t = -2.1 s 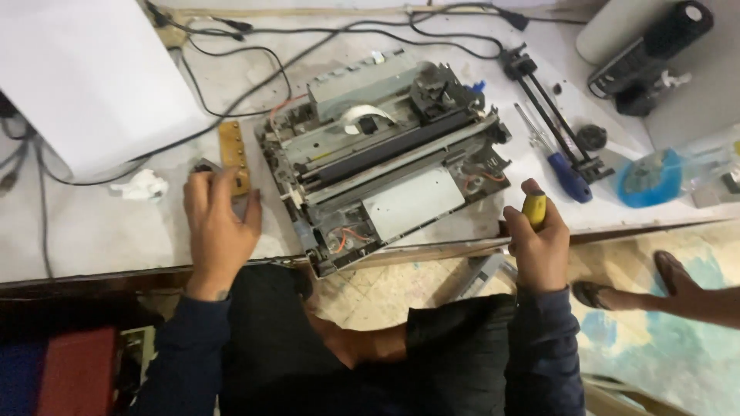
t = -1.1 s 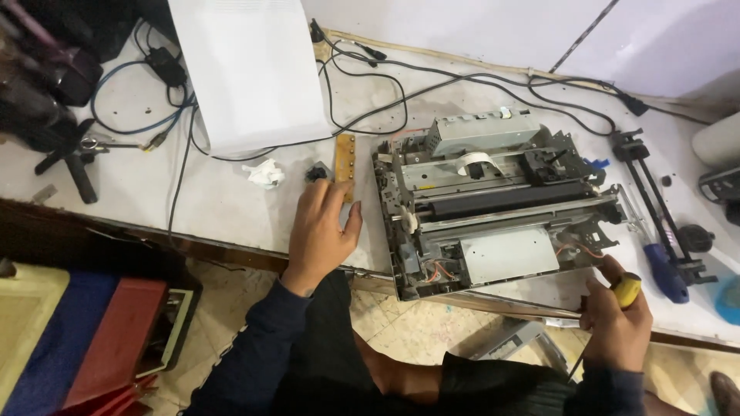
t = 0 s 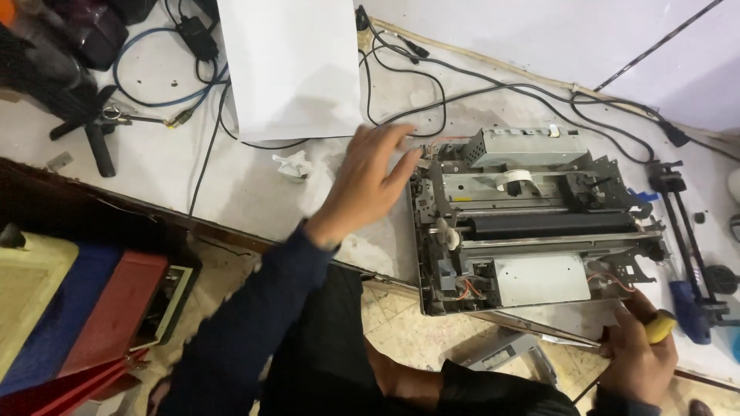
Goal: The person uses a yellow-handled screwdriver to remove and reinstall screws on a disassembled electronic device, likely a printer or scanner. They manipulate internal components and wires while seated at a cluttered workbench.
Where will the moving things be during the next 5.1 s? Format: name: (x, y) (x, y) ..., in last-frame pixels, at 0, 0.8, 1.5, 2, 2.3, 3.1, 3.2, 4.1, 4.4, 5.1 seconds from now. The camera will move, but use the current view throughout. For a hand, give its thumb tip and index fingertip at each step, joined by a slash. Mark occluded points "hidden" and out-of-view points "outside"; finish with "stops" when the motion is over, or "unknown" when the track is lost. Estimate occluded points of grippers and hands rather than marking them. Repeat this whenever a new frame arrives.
yellow-handled screwdriver: (658, 329) (662, 328) (679, 348) (666, 355) (644, 386) hidden hidden (563, 320) (568, 321) (577, 319)
disassembled printer chassis: (532, 222) (532, 222) (532, 222) (537, 231) (542, 238) (538, 227) stops
left hand: (417, 156)/(419, 136) (444, 113)/(435, 127) (375, 242)/(378, 243) (409, 307)/(393, 248) (417, 290)/(407, 226) (386, 218)/(409, 198) (391, 220)/(410, 203) (396, 220)/(414, 213) stops
right hand: (619, 314)/(631, 292) (629, 310)/(637, 293) (651, 340)/(665, 310) (637, 354)/(639, 315) (617, 382)/(630, 337) unknown

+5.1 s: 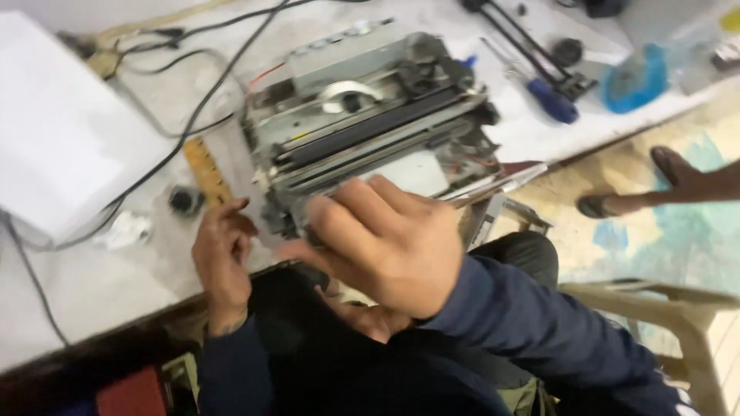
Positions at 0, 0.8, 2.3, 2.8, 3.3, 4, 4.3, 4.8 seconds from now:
yellow-handled screwdriver: (341, 228) (333, 226) (338, 203) (359, 219) hidden hidden hidden (354, 221)
left hand: (212, 226)/(244, 203) (209, 232)/(241, 207) (200, 236)/(224, 212) (359, 244)/(352, 197) (342, 207)/(332, 210) (352, 220)/(355, 224) (358, 220)/(360, 224) (366, 221)/(363, 226)
right hand: (283, 247)/(316, 213) (311, 243)/(311, 195) (311, 236)/(325, 186) (332, 230)/(336, 180) (337, 267)/(330, 169) (374, 204)/(359, 162) (355, 214)/(340, 170) (329, 247)/(328, 165)

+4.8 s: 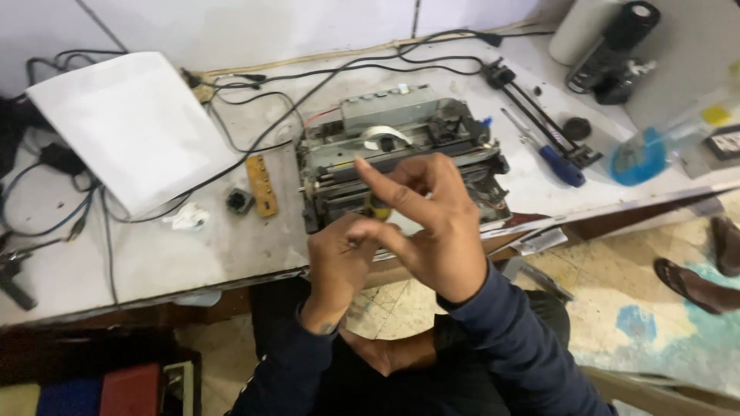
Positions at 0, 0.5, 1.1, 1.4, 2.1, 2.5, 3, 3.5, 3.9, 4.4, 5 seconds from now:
yellow-handled screwdriver: (379, 208) (379, 204) (370, 204) (372, 200) (384, 200) (388, 205) (377, 211) (386, 202) (397, 205) (387, 203) (392, 190)
left hand: (386, 228)/(384, 232) (379, 224)/(380, 230) (380, 229)/(372, 232) (374, 231)/(383, 216) (376, 234)/(388, 218) (383, 231)/(388, 225) (384, 231)/(382, 230) (378, 234)/(383, 224) (391, 235)/(383, 232) (392, 259)/(365, 232) (385, 253)/(385, 251)
right hand: (357, 228)/(368, 163) (360, 225)/(372, 153) (353, 241)/(368, 160) (368, 224)/(398, 147) (373, 230)/(392, 160) (377, 223)/(388, 168) (365, 232)/(382, 178) (384, 233)/(396, 169) (362, 241)/(399, 150) (381, 223)/(400, 165) (373, 205)/(376, 161)

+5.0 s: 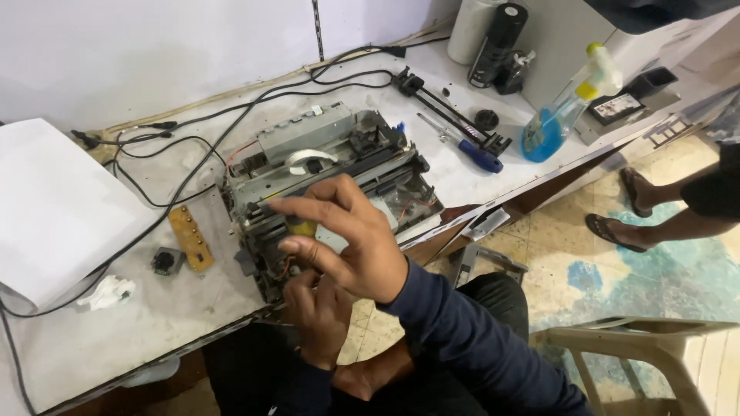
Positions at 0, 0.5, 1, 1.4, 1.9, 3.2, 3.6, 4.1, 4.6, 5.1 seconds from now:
yellow-handled screwdriver: (302, 226) (288, 190) (279, 196) (283, 196) (297, 193) (305, 191) (296, 185) (299, 193) (335, 190) (455, 144)
disassembled printer chassis: (328, 191) (319, 171) stops
left hand: (327, 282)/(328, 279) (325, 246)/(308, 241) (298, 224)/(308, 217) (301, 221)/(305, 198) (313, 221)/(311, 211) (304, 218)/(304, 212) (301, 247)/(297, 237) (305, 243)/(301, 232) (310, 241)/(307, 235) (314, 240)/(311, 243)
right hand: (286, 245)/(278, 202) (298, 189)/(272, 151) (270, 225)/(261, 154) (289, 197)/(270, 143) (290, 197)/(289, 132) (288, 211)/(285, 165) (287, 208)/(286, 151) (294, 212)/(291, 153) (323, 209)/(338, 149) (439, 152)/(487, 107)

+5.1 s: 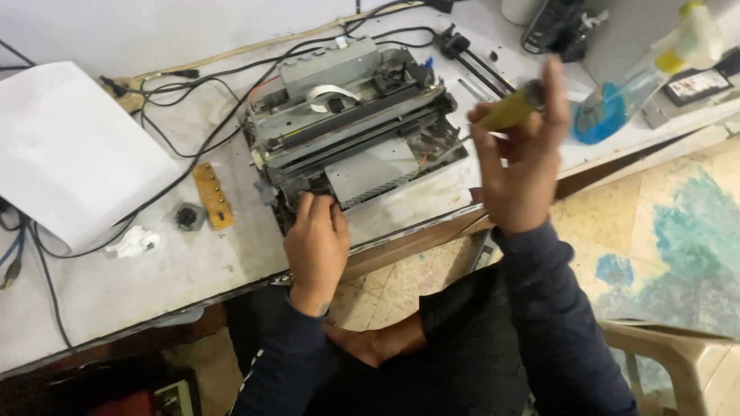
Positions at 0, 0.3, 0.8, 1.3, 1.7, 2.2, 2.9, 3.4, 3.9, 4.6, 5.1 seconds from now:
yellow-handled screwdriver: (504, 114) (477, 115) (481, 115) (459, 110) (475, 99) (462, 94) (459, 101) (449, 108) (449, 113) (434, 118) (435, 121)
left hand: (335, 209)/(332, 211) (335, 210)/(336, 207) (340, 210)/(338, 207) (364, 246)/(362, 230) (415, 237)/(429, 233) (395, 200)/(406, 188) (522, 157)/(538, 128) (535, 194)/(538, 170) (458, 254)/(458, 239) (430, 139)/(433, 121) (440, 146)/(442, 127)
right hand: (482, 124)/(553, 71) (461, 130)/(511, 75) (464, 134)/(512, 78) (435, 123)/(468, 78) (443, 95)/(467, 81) (432, 87)/(456, 78) (434, 97)/(452, 81) (417, 106)/(441, 90) (434, 98)/(459, 90) (430, 100)/(429, 83) (440, 94)/(437, 59)

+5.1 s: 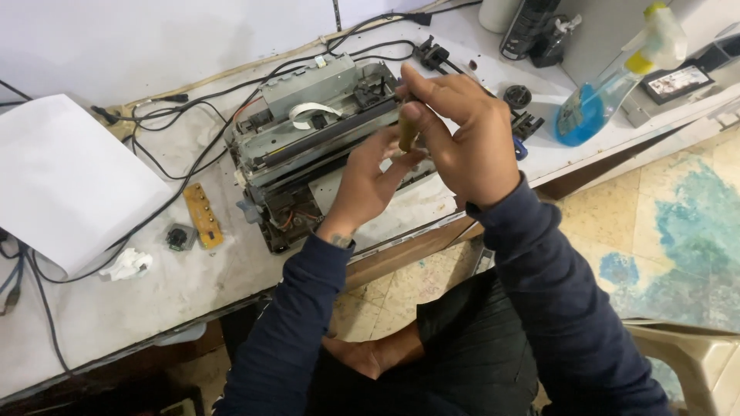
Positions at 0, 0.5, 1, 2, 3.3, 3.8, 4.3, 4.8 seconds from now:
yellow-handled screwdriver: (408, 131) (408, 127) (405, 128) (420, 120) (418, 121) (420, 117) (421, 121) (438, 120)
left hand: (418, 154)/(420, 135) (412, 151)/(415, 145) (409, 157)/(420, 139) (429, 158)/(422, 157) (412, 145)/(404, 167) (408, 158)/(409, 151) (411, 158)/(413, 158) (378, 158)/(391, 141)
right hand: (410, 105)/(405, 72) (412, 104)/(408, 60) (420, 106)/(406, 68) (401, 124)/(415, 67) (392, 147)/(419, 107) (395, 146)/(414, 104) (392, 145)/(413, 113) (417, 144)/(449, 86)

